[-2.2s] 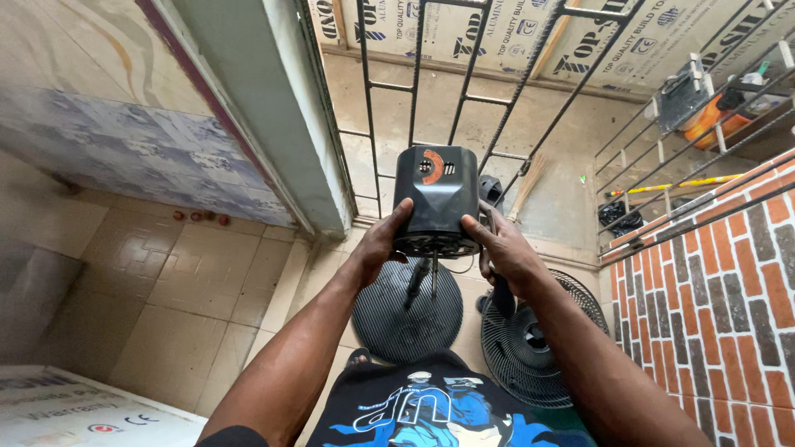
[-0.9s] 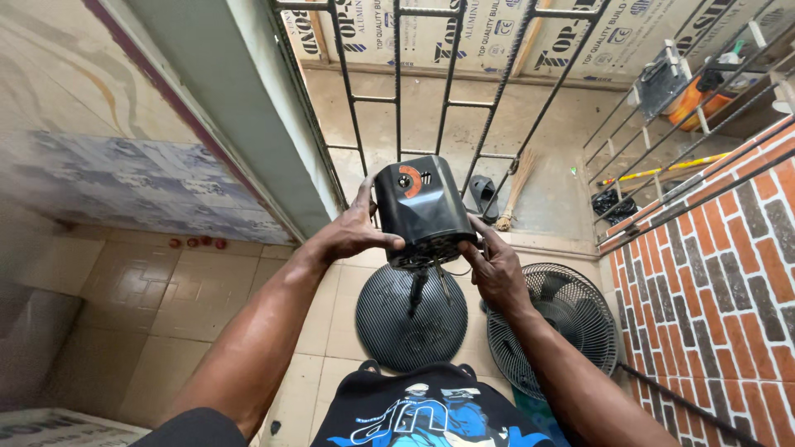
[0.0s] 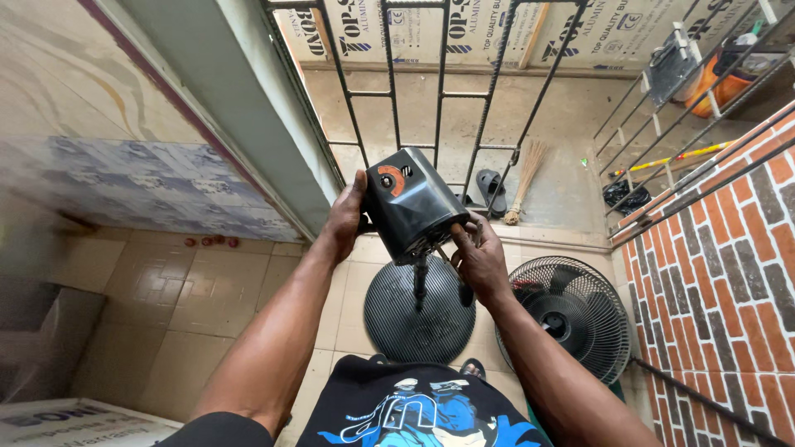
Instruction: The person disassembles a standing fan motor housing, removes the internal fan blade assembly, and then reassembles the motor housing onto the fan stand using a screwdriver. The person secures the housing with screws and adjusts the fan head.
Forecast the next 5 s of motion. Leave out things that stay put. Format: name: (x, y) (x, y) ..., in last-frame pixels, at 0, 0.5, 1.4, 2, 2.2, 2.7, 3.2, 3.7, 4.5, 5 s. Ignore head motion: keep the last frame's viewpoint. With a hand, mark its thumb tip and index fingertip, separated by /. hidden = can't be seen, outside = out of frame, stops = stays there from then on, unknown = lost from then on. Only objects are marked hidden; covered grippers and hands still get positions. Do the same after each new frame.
black fan motor housing: (414, 202) (415, 202) (415, 197) (421, 200) (421, 200) (421, 200) (437, 217) (426, 230) (421, 224) (420, 221)
black-handled screwdriver: (467, 279) (467, 287) (421, 293) (391, 296) (366, 278) (337, 284) (432, 380) (451, 357) (453, 343) (454, 344)
left hand: (360, 173)/(381, 188) (358, 184)/(383, 185) (316, 192)/(365, 191) (320, 196)/(364, 207) (299, 227)/(350, 230) (290, 249)/(326, 245) (408, 165)/(397, 170) (404, 195)/(409, 203) (395, 187)/(398, 199) (395, 189)/(395, 199)
right hand: (456, 226)/(454, 215) (455, 237)/(466, 215) (365, 263)/(364, 247) (371, 289)/(369, 284) (346, 267)/(348, 255) (321, 279)/(326, 280) (437, 342)/(446, 331) (443, 330)/(436, 320) (443, 317)/(437, 307) (445, 315)/(440, 305)

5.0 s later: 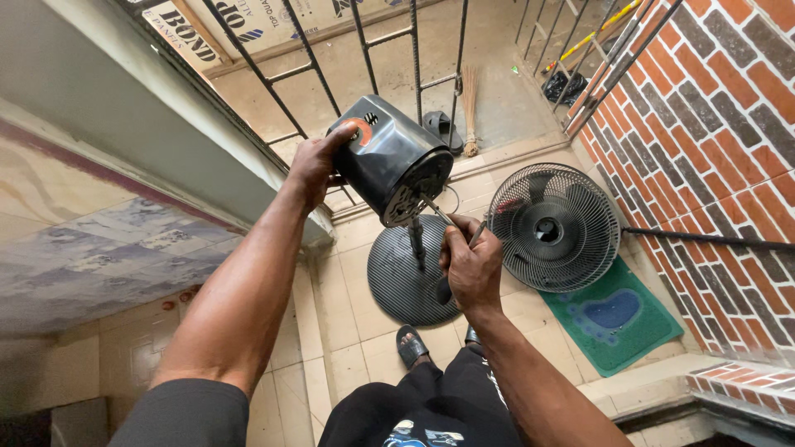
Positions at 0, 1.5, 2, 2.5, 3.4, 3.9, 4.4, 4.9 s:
black fan motor housing: (390, 158) (391, 161) (389, 161) (387, 160) (387, 155) (388, 152) (386, 149) (380, 136)
black-handled screwdriver: (468, 250) (471, 249) (469, 248) (469, 247) (466, 243) (463, 233) (458, 227) (476, 247)
left hand: (352, 128)/(357, 144) (348, 130)/(354, 146) (348, 129)/(352, 146) (345, 130)/(349, 148) (361, 169)/(330, 135) (389, 217)/(329, 115) (385, 199)/(336, 112) (371, 179)/(332, 95)
right hand: (449, 227)/(441, 221) (452, 224)/(444, 218) (451, 225)/(442, 217) (451, 223)/(441, 217) (447, 220)/(436, 213) (446, 216)/(435, 209) (439, 211)/(430, 206) (455, 219)/(455, 216)

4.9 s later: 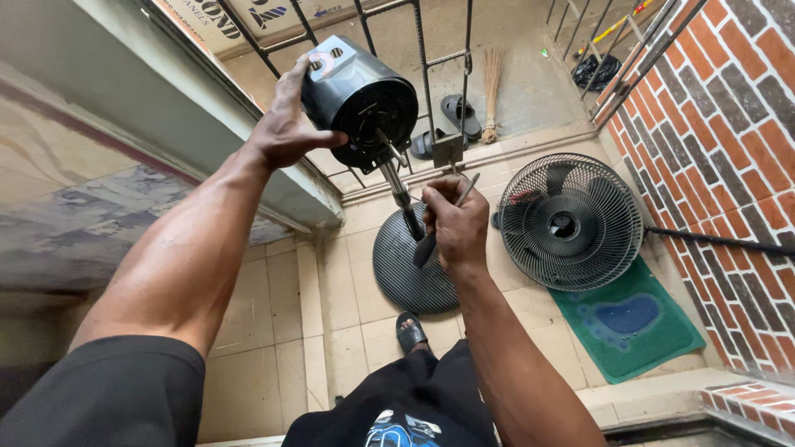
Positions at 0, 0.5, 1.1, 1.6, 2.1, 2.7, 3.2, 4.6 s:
black fan motor housing: (358, 99) (351, 89) (351, 86) (349, 80) (351, 79) (348, 76) (349, 83) (332, 75)
black-handled screwdriver: (447, 219) (467, 203) (431, 102) (426, 98) (430, 95) (412, 88) (407, 100) (436, 134)
left hand: (341, 143)/(302, 51) (332, 131)/(293, 45) (333, 127)/(294, 39) (332, 124)/(291, 35) (329, 121)/(295, 31) (341, 132)/(318, 38) (349, 141)/(323, 46) (313, 116)/(285, 32)
right hand: (426, 187)/(427, 185) (455, 171)/(453, 169) (420, 91)/(403, 82) (416, 85)/(405, 76) (413, 84)/(398, 75) (372, 79)/(370, 74) (371, 92)/(372, 90) (411, 109)/(413, 101)

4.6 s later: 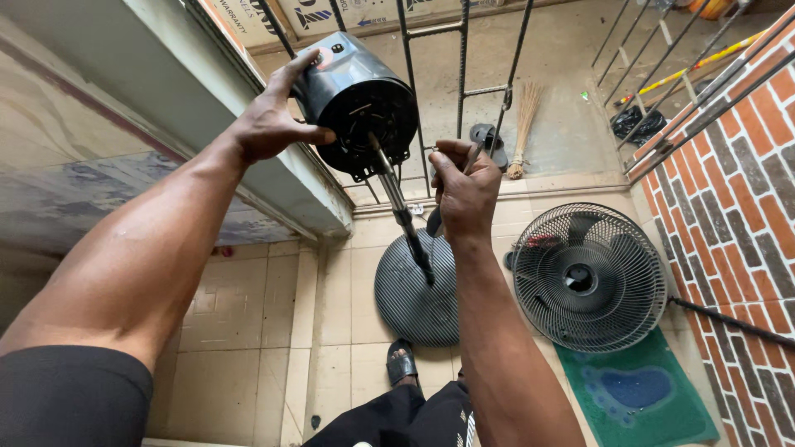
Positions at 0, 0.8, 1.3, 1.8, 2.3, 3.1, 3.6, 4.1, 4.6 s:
black fan motor housing: (356, 102) (346, 100) (348, 98) (350, 104) (357, 128) (361, 131) (362, 130) (361, 124) (356, 130)
black-handled screwdriver: (456, 184) (422, 133) (422, 121) (425, 127) (433, 156) (430, 170) (429, 169) (426, 169) (440, 166)
left hand: (328, 142)/(316, 50) (322, 148)/(303, 56) (337, 148)/(301, 55) (335, 150)/(290, 49) (319, 149)/(300, 116) (330, 130)/(314, 133) (324, 147)/(334, 131) (376, 173)/(338, 141) (376, 176)/(336, 146)
right hand: (434, 152)/(437, 144) (404, 115)/(393, 107) (406, 111)/(397, 107) (408, 118)/(401, 112) (423, 142)/(419, 137) (418, 144)/(420, 138) (417, 146)/(422, 138) (412, 145)/(418, 136) (421, 155)/(411, 143)

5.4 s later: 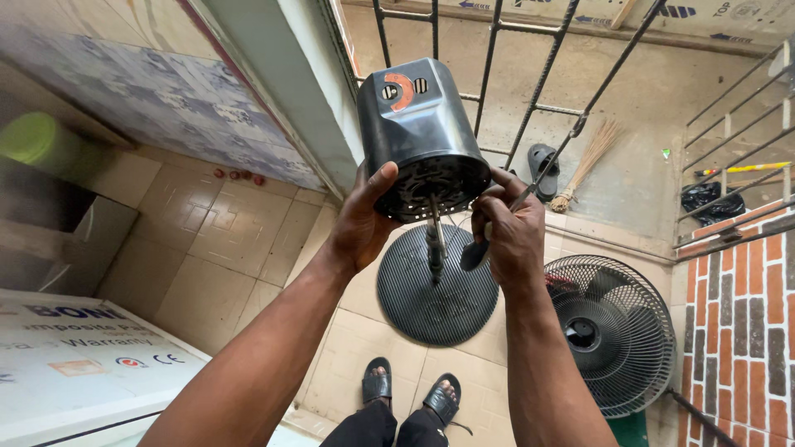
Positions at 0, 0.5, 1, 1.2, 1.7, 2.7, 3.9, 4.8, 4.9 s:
black-handled screwdriver: (501, 221) (503, 221) (502, 208) (503, 207) (506, 211) (499, 227) (492, 248) (475, 221) (474, 221)
left hand: (387, 170)/(404, 140) (366, 144)/(417, 151) (377, 128)/(417, 147) (382, 116)/(420, 136) (383, 100)/(427, 124) (381, 128)/(422, 146) (408, 123)/(366, 117) (393, 116)/(434, 142) (392, 118)/(435, 140)
right hand: (482, 196)/(478, 167) (497, 188)/(480, 173) (490, 192)/(474, 168) (487, 187)/(472, 160) (489, 181)/(474, 153) (484, 199)/(476, 173) (483, 212)/(480, 193) (454, 195)/(463, 166) (455, 197)/(461, 170)

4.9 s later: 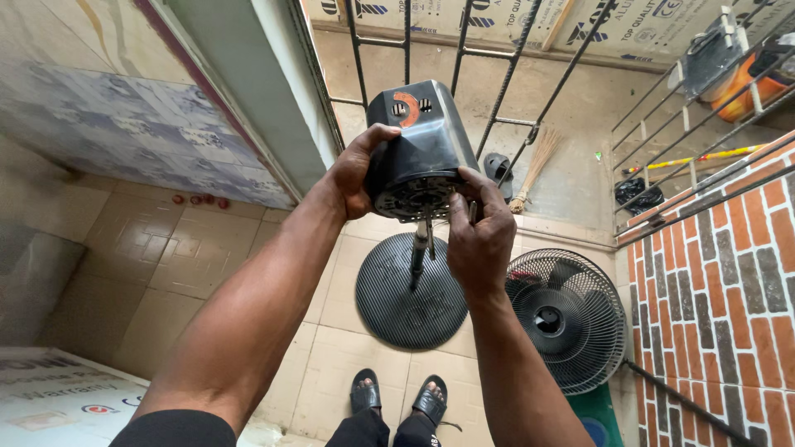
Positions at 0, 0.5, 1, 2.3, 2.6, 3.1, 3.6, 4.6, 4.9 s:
black-handled screwdriver: (473, 214) (470, 209) (468, 205) (475, 209) (468, 206) (463, 209) (475, 202) (471, 195) (487, 188)
left hand: (393, 128)/(427, 148) (391, 124)/(429, 149) (391, 124)/(423, 150) (402, 126)/(410, 149) (400, 122)/(423, 151) (399, 124)/(414, 152) (402, 128)/(415, 152) (398, 142)/(437, 173) (397, 150)/(424, 169)
right hand: (456, 194)/(459, 170) (437, 186)/(444, 188) (435, 179)/(440, 181) (450, 178)/(452, 174) (442, 181)/(445, 178) (438, 181)/(442, 179) (448, 174)/(447, 158) (448, 167)/(445, 155) (456, 165)/(451, 156)

